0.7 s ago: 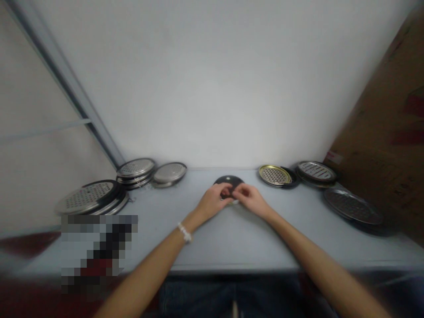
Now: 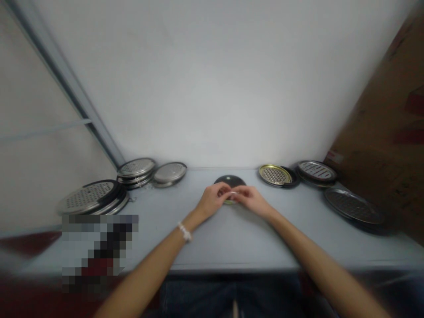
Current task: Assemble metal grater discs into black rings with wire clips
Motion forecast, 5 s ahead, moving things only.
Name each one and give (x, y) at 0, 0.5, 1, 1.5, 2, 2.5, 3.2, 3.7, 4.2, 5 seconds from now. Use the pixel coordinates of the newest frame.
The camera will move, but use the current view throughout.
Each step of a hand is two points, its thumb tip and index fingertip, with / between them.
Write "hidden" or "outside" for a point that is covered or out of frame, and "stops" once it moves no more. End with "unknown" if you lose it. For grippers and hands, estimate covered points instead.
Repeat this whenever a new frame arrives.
silver grater disc with black base: (229, 186) (229, 186) (229, 187) (229, 187) (230, 187) (230, 187) (230, 181) (194, 167) (175, 168) (170, 168)
left hand: (232, 193)/(231, 192) (232, 195)/(231, 197) (228, 196)/(231, 199) (226, 198)/(230, 200) (228, 198)/(231, 200) (233, 197)/(235, 198) (225, 187)/(231, 182) (188, 168)/(185, 169) (182, 173)/(179, 173) (190, 173)/(188, 178)
right hand: (231, 195)/(229, 196) (233, 197)/(234, 195) (239, 197)/(236, 200) (239, 198)/(235, 201) (240, 198)/(237, 201) (241, 196)/(238, 197) (236, 193)/(228, 196) (251, 184)/(247, 185) (249, 187)/(245, 187) (284, 180)/(284, 177)

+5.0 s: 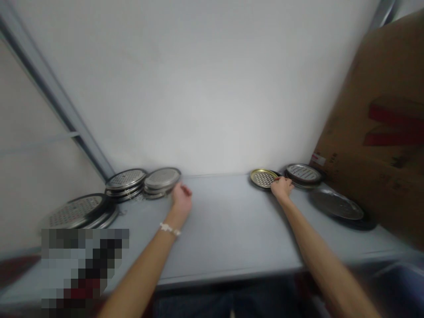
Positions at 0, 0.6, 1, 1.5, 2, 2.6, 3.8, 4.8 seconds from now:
black round plastic base: (276, 179) (237, 190) (237, 192) (238, 193) (250, 188) stops
gold round metal tray: (265, 178) (224, 195) (225, 195) (219, 202) (215, 210) (209, 180) (221, 184) (221, 182)
small perforated metal insert disc: (264, 179) (224, 195) (225, 196) (219, 203) (216, 211) (210, 180) (221, 186) (223, 184)
left hand: (183, 182)/(181, 187) (211, 194)/(210, 192) (213, 195)/(212, 192) (204, 196)/(207, 194) (209, 193)/(211, 195) (201, 183)/(202, 177) (211, 188)/(214, 188) (215, 188)/(217, 185)
right hand: (276, 184)/(275, 180) (245, 190)/(241, 188) (245, 193)/(241, 190) (249, 190)/(245, 188) (260, 184)/(260, 180) (253, 184)/(251, 183) (235, 198)/(230, 188) (236, 194)/(233, 177)

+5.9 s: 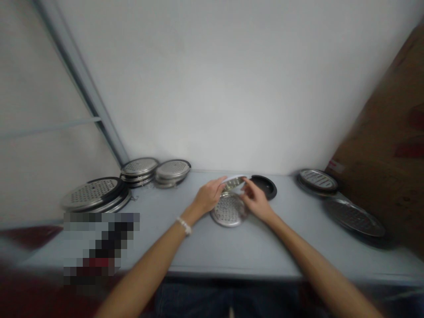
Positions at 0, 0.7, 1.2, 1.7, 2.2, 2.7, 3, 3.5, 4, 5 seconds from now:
gold round metal tray: (233, 180) (232, 180) (229, 179) (216, 178) (210, 186) stops
silver rimmed grater disc: (229, 209) (229, 209) (229, 209) (229, 209) (229, 209) (229, 211) (227, 214) (233, 212) (243, 192) (237, 191)
left hand: (224, 185)/(227, 178) (224, 186)/(227, 179) (221, 182)/(225, 179) (207, 178)/(207, 170) (194, 185)/(196, 184) (223, 197)/(224, 197) (222, 199)/(224, 200) (228, 191)/(226, 198) (231, 200)/(231, 188) (226, 184)/(224, 183)
right hand: (242, 194)/(241, 179) (244, 194)/(242, 182) (244, 193)/(243, 193) (253, 185)/(251, 184) (254, 189)/(251, 188) (243, 199)/(243, 201) (243, 203)/(244, 204) (245, 197)/(241, 193) (255, 190)/(249, 187) (253, 180)/(254, 201)

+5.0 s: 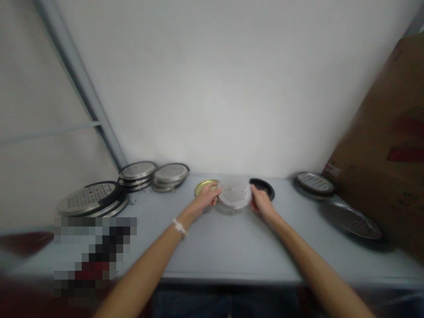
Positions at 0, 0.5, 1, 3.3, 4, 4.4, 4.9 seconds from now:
gold round metal tray: (209, 190) (209, 190) (209, 190) (217, 187) (224, 197) (223, 194) (227, 196)
small perforated metal insert disc: (238, 189) (238, 189) (238, 189) (241, 187) (233, 190) (231, 194) (229, 194)
silver rimmed grater disc: (235, 194) (237, 191) hidden (231, 241) stops
right hand: (251, 183)/(252, 205) (255, 181)/(249, 189) (250, 187)/(245, 185) (243, 197)/(244, 194) (238, 203)/(237, 200) (236, 206)/(235, 201) (234, 207)/(232, 199)

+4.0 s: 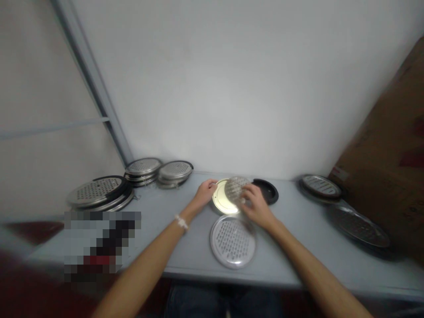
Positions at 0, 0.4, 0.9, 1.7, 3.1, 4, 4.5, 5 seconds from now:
gold round metal tray: (227, 196) (226, 193) (231, 195) (234, 194) (236, 193) (237, 189) stops
left hand: (218, 186)/(220, 184) (217, 186)/(217, 180) (221, 188)/(222, 183) (224, 189)/(223, 183) (226, 189)/(226, 184) stops
right hand: (241, 203)/(241, 200) (239, 205)/(239, 200) (237, 207)/(236, 199) (238, 207)/(236, 197) (236, 207)/(241, 189) (241, 202)/(244, 184) stops

